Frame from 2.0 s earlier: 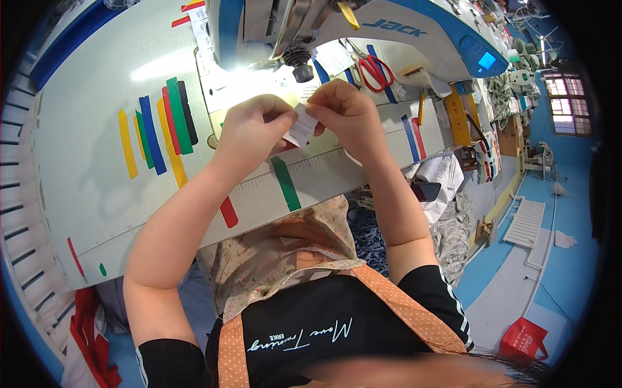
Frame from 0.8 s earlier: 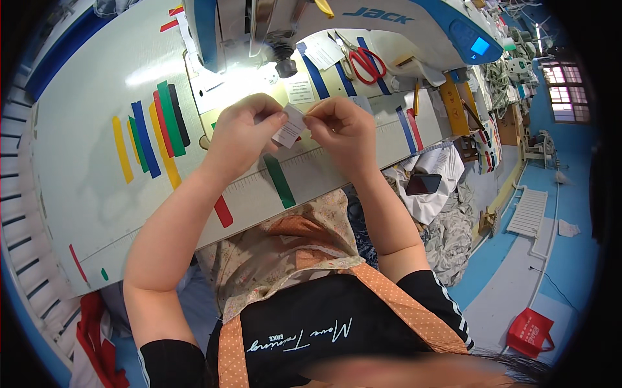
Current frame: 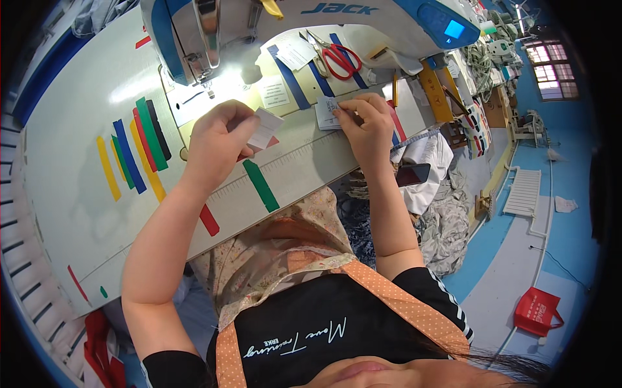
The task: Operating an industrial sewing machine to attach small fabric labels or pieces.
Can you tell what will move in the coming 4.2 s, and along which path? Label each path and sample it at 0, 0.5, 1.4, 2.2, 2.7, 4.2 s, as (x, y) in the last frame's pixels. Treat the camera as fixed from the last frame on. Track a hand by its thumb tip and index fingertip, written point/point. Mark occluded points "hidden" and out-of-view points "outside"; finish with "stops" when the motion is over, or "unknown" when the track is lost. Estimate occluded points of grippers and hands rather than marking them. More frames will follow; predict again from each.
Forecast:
white printed care labels: (263, 129) (269, 132) (277, 144) hidden hidden hidden
white brand label: (328, 113) (332, 110) (287, 126) (253, 136) (254, 134) (214, 99)
left hand: (255, 117)/(253, 118) (260, 123)/(257, 121) (268, 140)/(267, 134) (242, 129)/(244, 128) (243, 124)/(245, 123) (203, 101)/(192, 91)
right hand: (340, 113)/(344, 105) (344, 109)/(349, 102) (291, 128)/(295, 118) (262, 128)/(265, 124) (264, 123)/(267, 122) (237, 118)/(225, 110)

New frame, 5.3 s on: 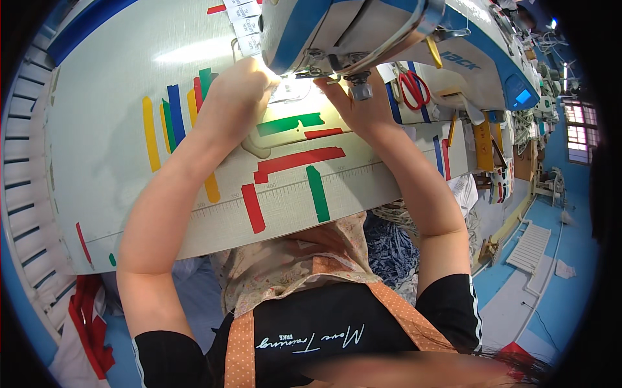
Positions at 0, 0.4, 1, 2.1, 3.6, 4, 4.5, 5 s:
white care label with dense text: hidden hidden (352, 107) (346, 119) (342, 136) hidden hidden hidden
white care label with fine print: hidden hidden (379, 72) (379, 72) (385, 121) (341, 140) stops
left hand: (268, 87)/(270, 84) (263, 78)/(266, 76) (256, 75)/(254, 74) (335, 119)/(325, 108) (329, 129)/(327, 124) (327, 129)/(328, 126) (335, 131)/(329, 131) (334, 132)/(329, 129)
right hand: (317, 84)/(328, 66) (324, 89)/(332, 72) (381, 135)/(375, 135) (356, 121)/(357, 112) (399, 113)/(398, 113) (354, 133)/(357, 132) (356, 127)/(359, 128) (355, 127)/(358, 127)

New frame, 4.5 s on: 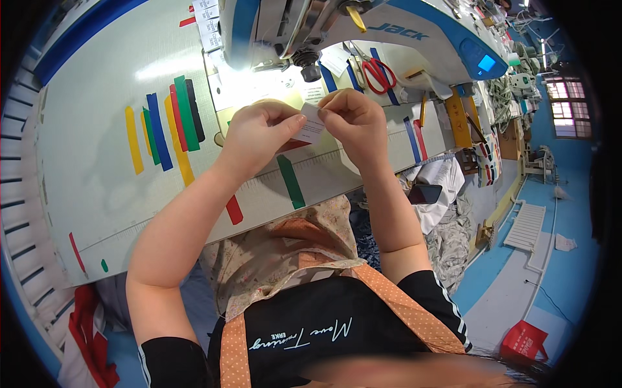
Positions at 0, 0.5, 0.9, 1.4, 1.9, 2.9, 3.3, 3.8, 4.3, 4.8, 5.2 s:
left hand: (301, 120)/(297, 122) (300, 122)/(296, 121) (300, 122)/(297, 119) (287, 116)/(286, 114) (285, 117)/(286, 115) (293, 120)/(291, 118) stops
right hand: (321, 115)/(324, 116) (321, 115)/(323, 115) (319, 114)/(323, 115) (370, 117)/(374, 107) (373, 123)/(378, 120) (377, 122)/(382, 121) (374, 120)/(381, 121) (376, 123)/(381, 121) (375, 123)/(380, 119) (374, 125)/(377, 113) (377, 124)/(380, 118)

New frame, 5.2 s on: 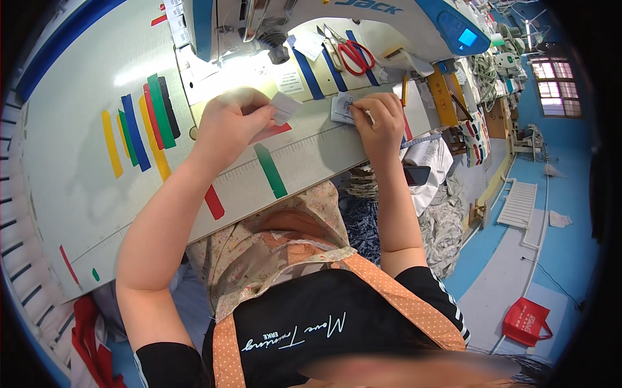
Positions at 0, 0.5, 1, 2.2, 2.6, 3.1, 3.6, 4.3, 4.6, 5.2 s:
white care label with fine print: (284, 108) (283, 107) (265, 114) hidden hidden hidden hidden hidden hidden hidden
white brand label: (344, 108) (352, 108) (279, 139) (268, 118) (259, 112) (262, 110) (228, 111) (227, 86) (227, 86) (231, 80)
left hand: (270, 109)/(270, 107) (268, 109)/(269, 107) (252, 114)/(255, 114) (257, 110)/(258, 110) (244, 102)/(251, 93) (248, 106)/(255, 92) (221, 111)/(232, 99) (211, 91)/(215, 87) (213, 88)/(214, 86) (213, 90)/(212, 83)
right hand: (358, 106)/(360, 99) (365, 107)/(364, 97) (288, 121)/(285, 114) (277, 101)/(273, 95) (274, 104)/(266, 88) (275, 101)/(270, 85) (267, 97)/(261, 82) (250, 111)/(239, 91) (250, 109)/(238, 89) (260, 90)/(266, 66)

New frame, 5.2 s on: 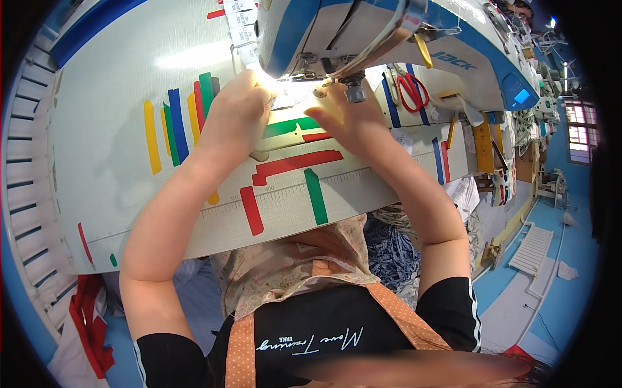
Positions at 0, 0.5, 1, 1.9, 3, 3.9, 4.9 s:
white care label with dense text: hidden hidden hidden (353, 110) (344, 103) (336, 124) (338, 125)
left hand: (268, 102)/(269, 95) (265, 97)/(262, 95) (258, 90)/(257, 85) (251, 83)/(251, 80) (320, 125)/(321, 117) (325, 132)/(318, 120) (322, 127)/(320, 119)
right hand: (315, 110)/(324, 87) (318, 85)/(326, 69) (319, 87)/(328, 70) (374, 193)/(356, 187) (355, 108)/(357, 94) (355, 131)/(356, 120) (381, 84)/(381, 76)

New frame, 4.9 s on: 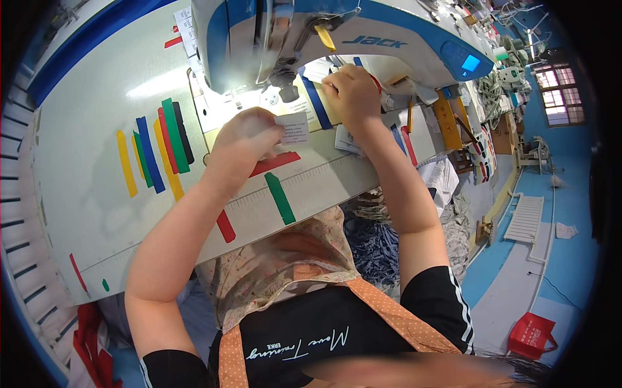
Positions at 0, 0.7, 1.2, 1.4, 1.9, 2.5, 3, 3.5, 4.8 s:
white care label with dense text: (293, 128) (303, 143) (292, 137) (294, 141) hidden hidden hidden hidden hidden
white care label with fine print: (318, 71) (303, 119) (334, 138) (311, 154) (301, 150) (300, 147) (295, 145) (295, 136) (287, 139)
left hand: (276, 133)/(274, 125) (285, 145)/(284, 141) (279, 135)/(277, 134) (284, 140)/(281, 139) (285, 141)/(285, 140) (286, 139)/(285, 140) (284, 138)/(282, 138) (285, 134)/(284, 124) (275, 134)/(272, 120)
right hand: (331, 83)/(330, 75) (321, 121)/(324, 107) (344, 124)/(346, 124) (324, 137)/(327, 138) (313, 136)/(316, 136) (312, 135)/(316, 134) (306, 133)/(312, 129) (309, 128)/(313, 123) (360, 140)/(362, 132)

